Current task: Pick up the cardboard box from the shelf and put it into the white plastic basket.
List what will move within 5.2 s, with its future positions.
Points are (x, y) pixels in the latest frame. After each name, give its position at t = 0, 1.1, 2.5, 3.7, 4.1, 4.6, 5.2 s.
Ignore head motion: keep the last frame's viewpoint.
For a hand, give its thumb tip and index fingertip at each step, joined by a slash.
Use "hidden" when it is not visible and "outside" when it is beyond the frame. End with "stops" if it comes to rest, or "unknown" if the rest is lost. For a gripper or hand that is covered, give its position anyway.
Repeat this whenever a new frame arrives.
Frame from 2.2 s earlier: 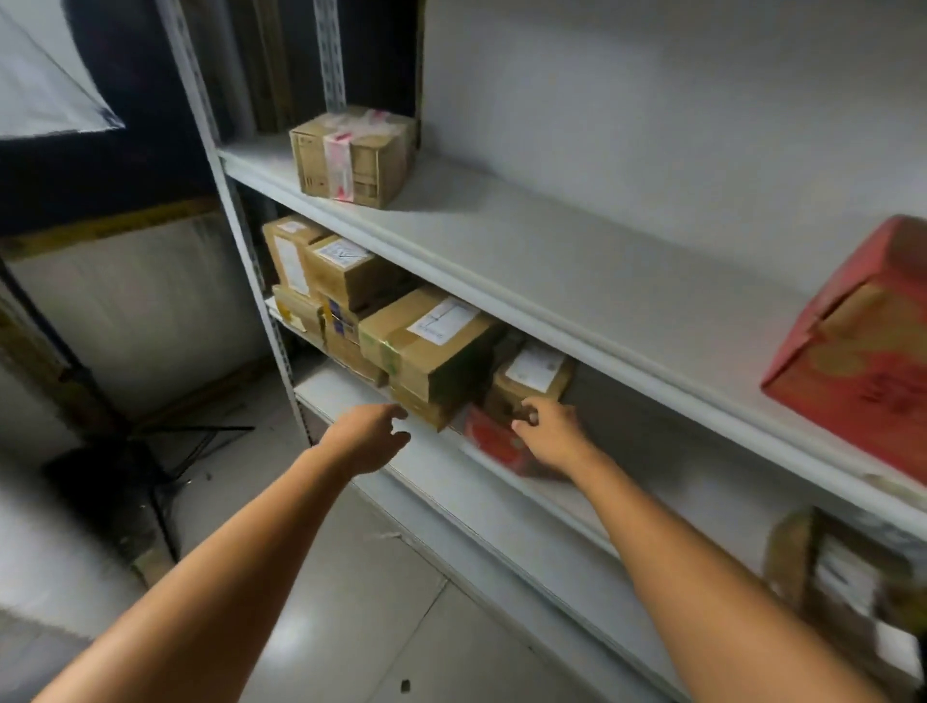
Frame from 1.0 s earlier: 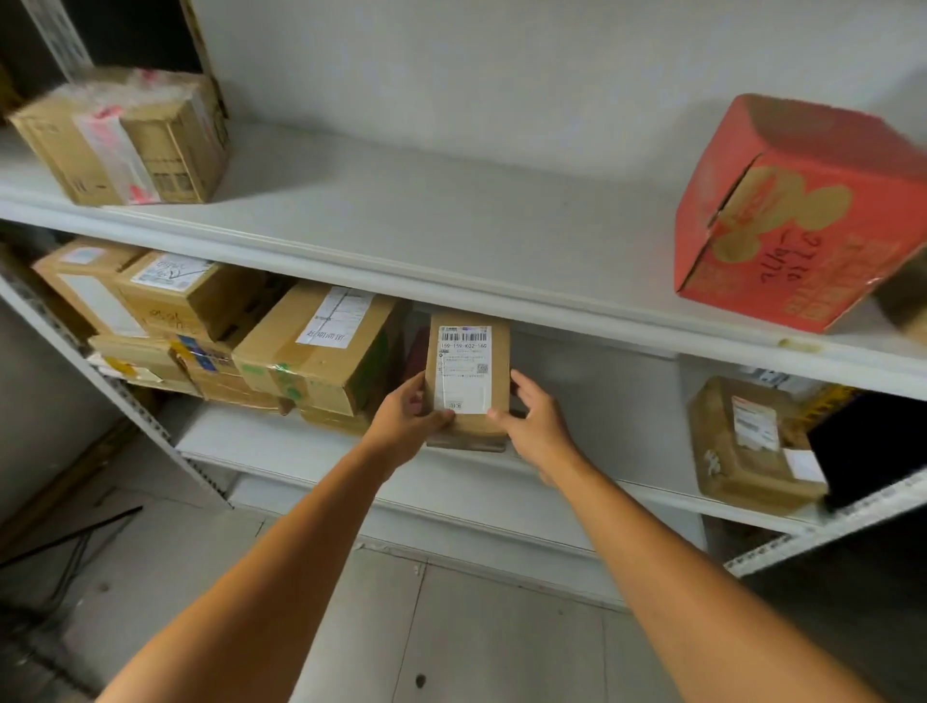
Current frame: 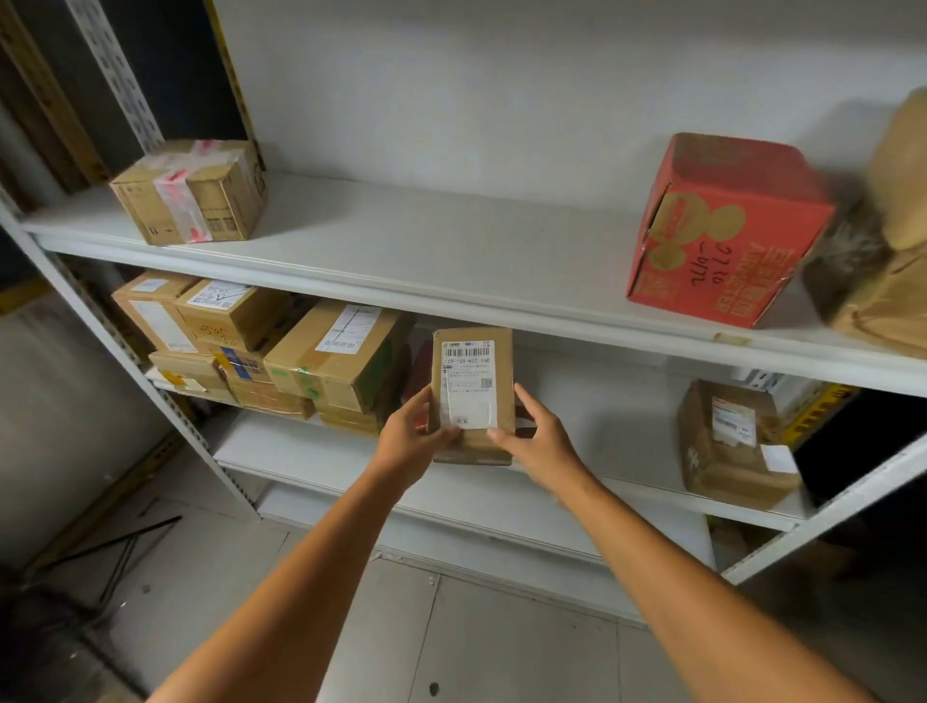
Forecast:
small brown box with white barcode label and green print: (472, 386) (693, 413) (769, 428) (769, 428) (769, 428) (769, 428) hidden
small red box with white label: (422, 365) (422, 365) (422, 365) (458, 409) (476, 425) (479, 425) (383, 495)
left hand: (458, 428)/(450, 387) (669, 445)/(659, 399) (533, 439)/(524, 421) (453, 419)/(440, 396) (465, 429)/(446, 413) (466, 424)/(451, 399) (406, 538)/(350, 510)
right hand: (490, 430)/(513, 380) (707, 450)/(719, 417) (635, 430)/(637, 411) (478, 426)/(481, 409) (496, 435)/(500, 416) (494, 430)/(498, 410) (438, 504)/(421, 465)

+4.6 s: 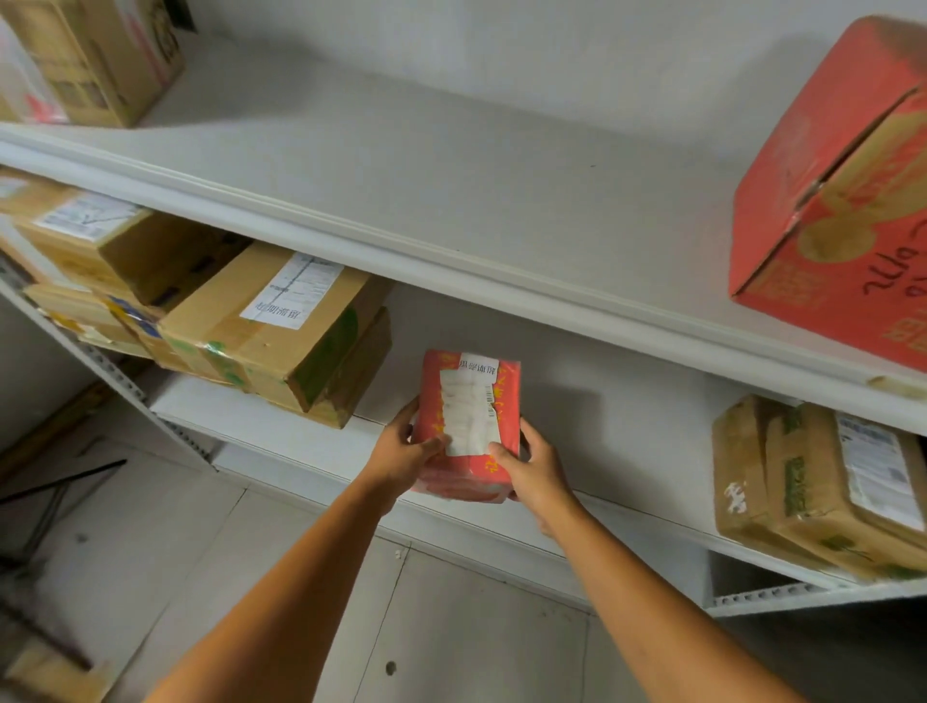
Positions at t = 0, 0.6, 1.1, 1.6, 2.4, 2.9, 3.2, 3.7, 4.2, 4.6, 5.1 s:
small red box with white label: (468, 420) (341, 632) hidden hidden hidden hidden hidden hidden hidden hidden hidden
left hand: (451, 435)/(435, 398) (335, 678)/(239, 632) unknown
right hand: (489, 446)/(496, 417) (395, 608)/(376, 532) outside unknown

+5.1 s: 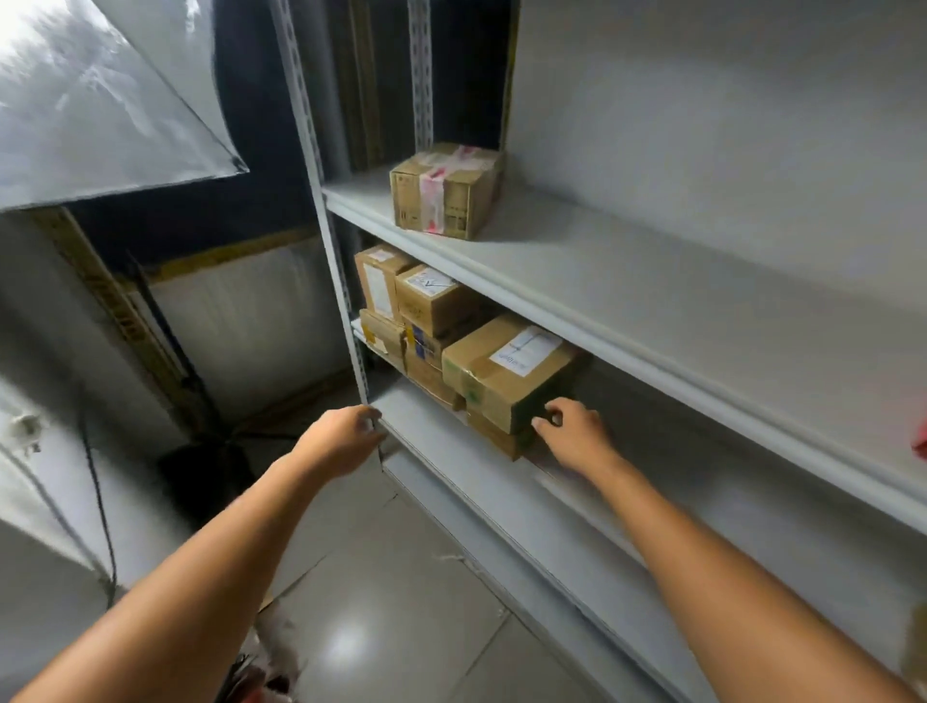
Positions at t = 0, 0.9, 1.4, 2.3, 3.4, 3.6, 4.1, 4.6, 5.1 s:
large flat cardboard box with green tape: (510, 367) (504, 359) (489, 412) outside hidden hidden hidden hidden hidden
left hand: (386, 431)/(380, 415) (470, 374)/(456, 348) (456, 465)/(419, 412) outside unknown
right hand: (534, 419)/(544, 406) (517, 391)/(550, 379) (511, 461)/(528, 425) outside/(259, 698) unknown

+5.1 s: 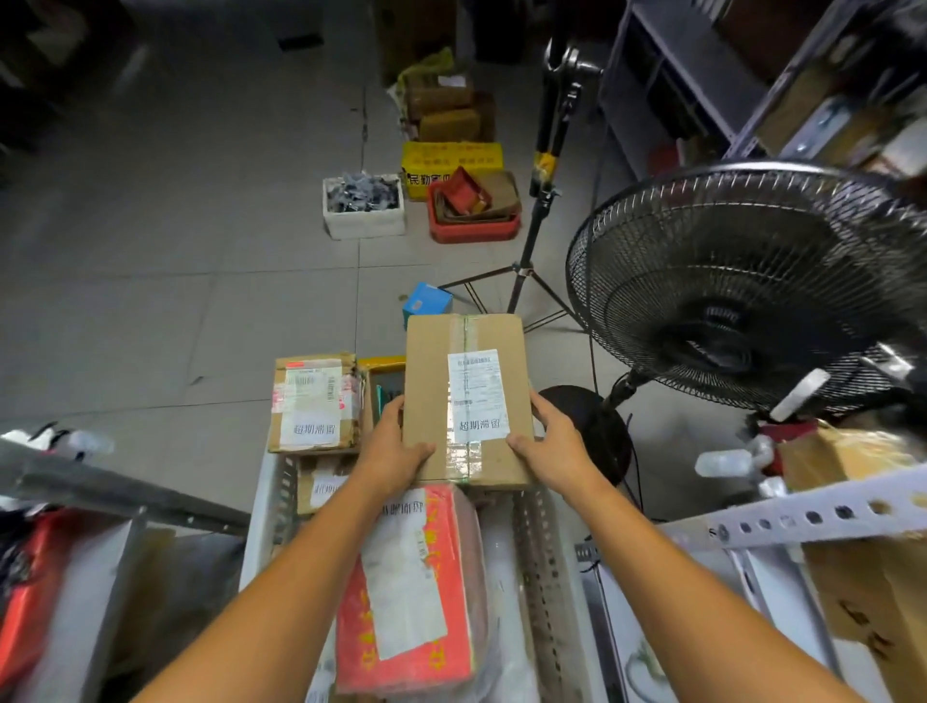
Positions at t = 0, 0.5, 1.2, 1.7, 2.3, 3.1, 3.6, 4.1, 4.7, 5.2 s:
large flat cardboard box with green tape: (466, 399) (467, 401) (460, 435) (460, 435) hidden hidden hidden hidden hidden hidden
left hand: (434, 445)/(406, 394) (431, 443)/(408, 396) (430, 561)/(427, 484) outside unknown
right hand: (510, 437)/(516, 387) (510, 438)/(514, 395) (603, 630)/(616, 575) unknown

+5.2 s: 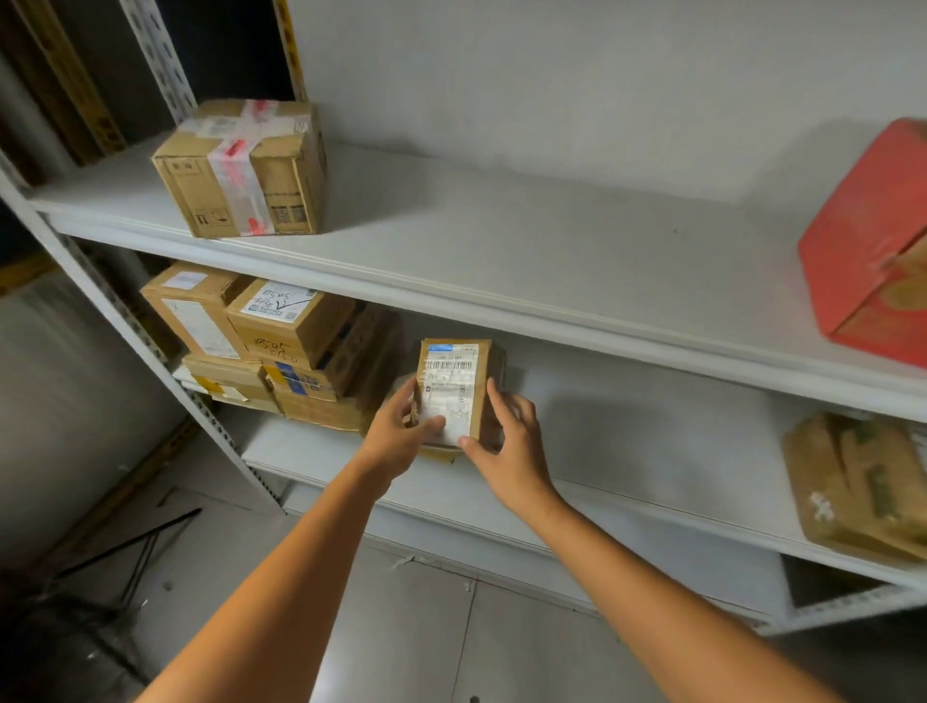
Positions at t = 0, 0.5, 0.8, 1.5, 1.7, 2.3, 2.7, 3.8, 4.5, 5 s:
small cardboard box with blue-and-white label: (453, 391) (605, 427) (685, 466) (711, 460) (711, 460) (711, 460) (711, 460) hidden hidden hidden
cardboard box with slanted white label: (439, 452) (439, 452) (439, 452) (439, 452) (439, 452) (434, 395) (431, 396) outside hidden hidden
left hand: (445, 418)/(440, 380) (593, 453)/(574, 407) (676, 485)/(658, 444) (655, 454)/(643, 434) (561, 438)/(550, 417) (404, 422)/(385, 402) (413, 421)/(389, 400) outside unknown
right hand: (464, 438)/(496, 377) (622, 451)/(638, 415) (707, 486)/(713, 463) (730, 460)/(732, 444) (659, 433)/(657, 413) (451, 410)/(464, 400) (444, 411)/(457, 395) outside unknown

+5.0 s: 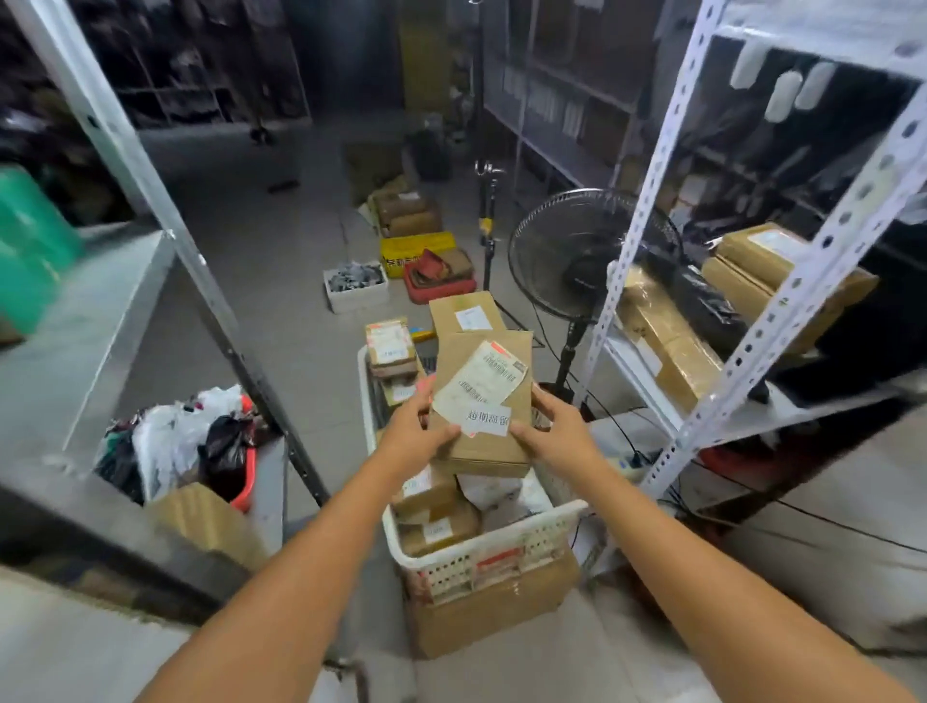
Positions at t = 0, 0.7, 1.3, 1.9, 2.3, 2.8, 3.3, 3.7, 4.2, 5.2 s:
cardboard box with slanted white label: (482, 397) (471, 294) (473, 295) (469, 301) (469, 308) (469, 308) hidden hidden hidden hidden
left hand: (459, 428)/(439, 378) (458, 310)/(446, 288) (461, 302)/(446, 287) (459, 312)/(451, 301) (456, 314)/(449, 306) (568, 363)/(562, 351) outside outside outside unknown
right hand: (510, 426)/(519, 384) (497, 302)/(491, 279) (492, 294)/(488, 278) (494, 303)/(494, 299) (527, 307)/(534, 299) (694, 404)/(704, 387) outside outside unknown

